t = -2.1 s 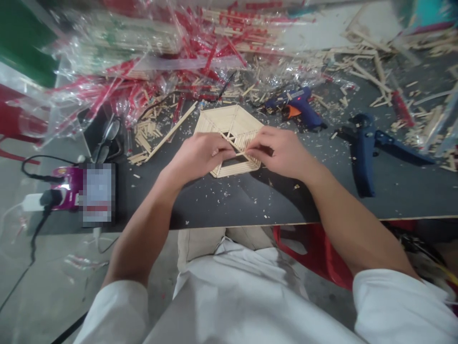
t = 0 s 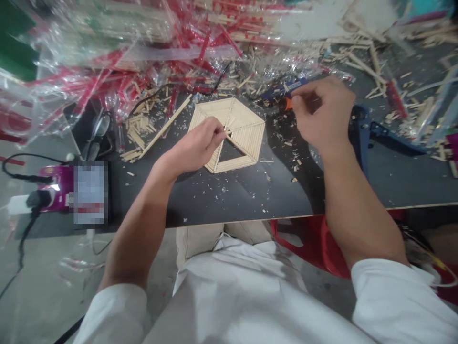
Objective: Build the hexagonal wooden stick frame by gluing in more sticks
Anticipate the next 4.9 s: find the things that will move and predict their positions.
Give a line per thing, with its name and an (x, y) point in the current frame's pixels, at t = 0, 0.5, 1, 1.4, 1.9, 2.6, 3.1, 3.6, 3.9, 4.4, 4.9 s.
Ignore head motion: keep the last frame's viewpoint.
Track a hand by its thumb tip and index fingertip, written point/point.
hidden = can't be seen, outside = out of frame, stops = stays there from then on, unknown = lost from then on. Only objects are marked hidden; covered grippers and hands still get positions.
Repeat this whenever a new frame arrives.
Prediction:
blue hot glue gun: (290, 92) (290, 92) (290, 92) (292, 95) (309, 77) (279, 89) stops
short wooden stick: (226, 133) (220, 111) (228, 118) (219, 125) (214, 126) (227, 123) (229, 122) (227, 122) (227, 123) (228, 122) (212, 107)
left hand: (223, 135)/(222, 140) (227, 124)/(223, 124) (221, 128)/(229, 127) (223, 129)/(226, 128) (218, 117)/(218, 127) (222, 126)/(226, 125) (224, 128)/(227, 128) (222, 128)/(226, 126) (223, 129)/(227, 127) (223, 129)/(227, 128) (216, 108)/(218, 112)

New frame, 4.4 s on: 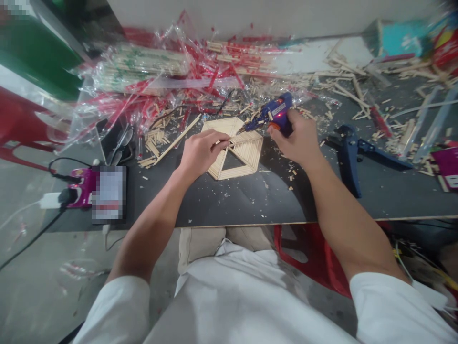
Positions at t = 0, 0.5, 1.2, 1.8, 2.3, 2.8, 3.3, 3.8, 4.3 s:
blue hot glue gun: (276, 112) (275, 112) (272, 115) (275, 114) (277, 114) (277, 115) (277, 115) (294, 117) (298, 119)
short wooden stick: (231, 137) (218, 124) (217, 125) (215, 124) (215, 125) (215, 125) (215, 126) (220, 128) (236, 146)
left hand: (227, 142)/(230, 141) (222, 126)/(223, 128) (221, 123)/(220, 130) (220, 124)/(219, 130) (221, 124)/(219, 131) (220, 124)/(218, 133) (221, 126)/(219, 131) (229, 131)/(223, 135) (246, 157)/(240, 153)
right hand: (266, 130)/(275, 128) (262, 131)/(270, 126) (261, 133)/(268, 126) (261, 133)/(268, 122) (263, 132)/(269, 118) (263, 131)/(268, 118) (263, 132)/(270, 121) (279, 128)/(296, 124) (237, 154)/(238, 146)

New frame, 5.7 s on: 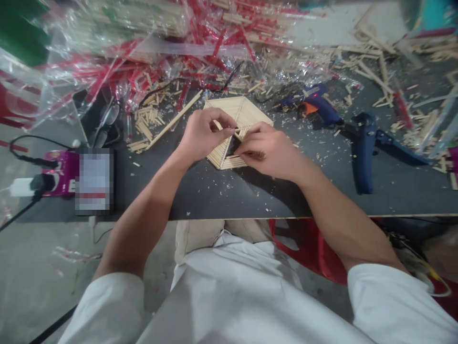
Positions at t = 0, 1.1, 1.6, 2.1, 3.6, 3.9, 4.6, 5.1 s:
short wooden stick: (235, 137) (236, 137) (233, 152) (242, 154) (237, 153) stops
left hand: (230, 131)/(232, 130) (230, 132)/(232, 132) (228, 144)/(231, 148) (238, 152)/(233, 156) (235, 142)/(229, 152) (230, 148)/(229, 151) (223, 160)/(227, 157) (224, 158)/(227, 156)
right hand: (241, 154)/(233, 159) (240, 154)/(231, 160) (233, 165)/(233, 151) (247, 173)/(244, 141) (244, 156)/(239, 152) (242, 152)/(235, 153) stops

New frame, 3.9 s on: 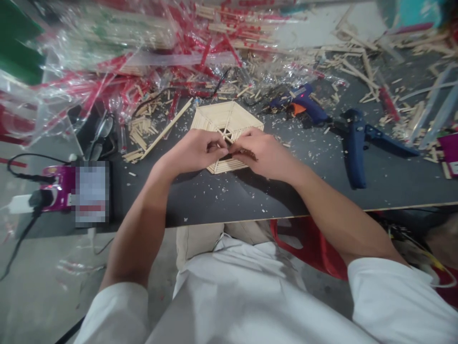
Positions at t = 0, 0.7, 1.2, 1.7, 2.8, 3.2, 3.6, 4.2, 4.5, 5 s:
left hand: (223, 153)/(222, 156) (216, 165)/(220, 161) (218, 163)/(221, 161) (218, 163)/(222, 161) (230, 153)/(226, 159) (230, 153)/(223, 160) (219, 151)/(218, 152) (215, 161)/(216, 158) (211, 143)/(214, 140) (212, 135)/(216, 137)
right hand: (234, 156)/(228, 157) (235, 157)/(228, 156) (235, 156)/(227, 156) (235, 157)/(228, 156) (244, 150)/(243, 147) (245, 153)/(243, 149) (245, 152)/(243, 148) (247, 145)/(246, 140) (254, 127)/(255, 142) (261, 115)/(257, 120)

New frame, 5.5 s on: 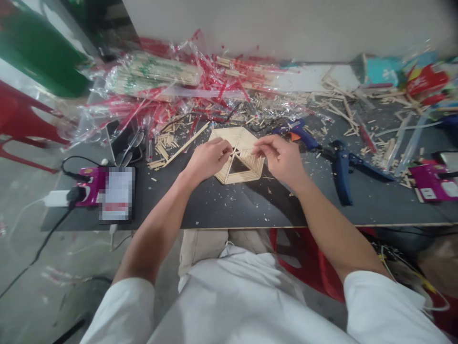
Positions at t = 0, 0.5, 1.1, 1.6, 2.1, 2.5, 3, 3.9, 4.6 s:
clear and red plastic wrapper: hidden hidden hidden hidden (245, 93) (241, 127) (238, 118) hidden hidden
short wooden stick piece: hidden hidden hidden hidden hidden (251, 145) (256, 138) (253, 147) (241, 156)
left hand: (226, 153)/(231, 155) (226, 152)/(230, 154) (231, 152)/(232, 156) (245, 181)/(248, 168) (241, 159)/(242, 161) (227, 146)/(229, 150) (232, 139)/(234, 135) unknown
right hand: (260, 144)/(255, 146) (267, 153)/(258, 157) (257, 154)/(254, 157) (261, 137)/(252, 136) (250, 117)/(245, 123) (259, 144)/(261, 142) (264, 140)/(262, 139) (257, 145)/(255, 146) (245, 158)/(243, 160)

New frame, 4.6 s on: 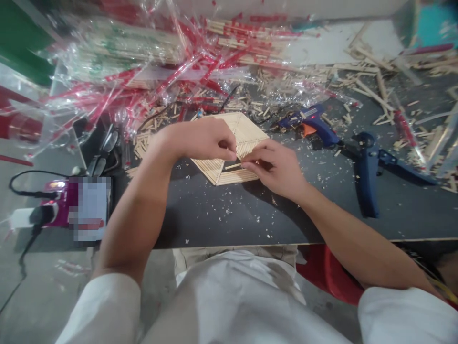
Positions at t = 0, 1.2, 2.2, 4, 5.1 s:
long wooden stick: (171, 145) (171, 145) (171, 145) (171, 145) (169, 128)
left hand: (231, 157)/(227, 160) (234, 167)/(228, 164) (235, 165)/(226, 168) unknown
right hand: (242, 163)/(241, 164) (248, 167)/(247, 166) (255, 168)/(251, 171) (251, 162)/(253, 169) (256, 163)/(258, 172)

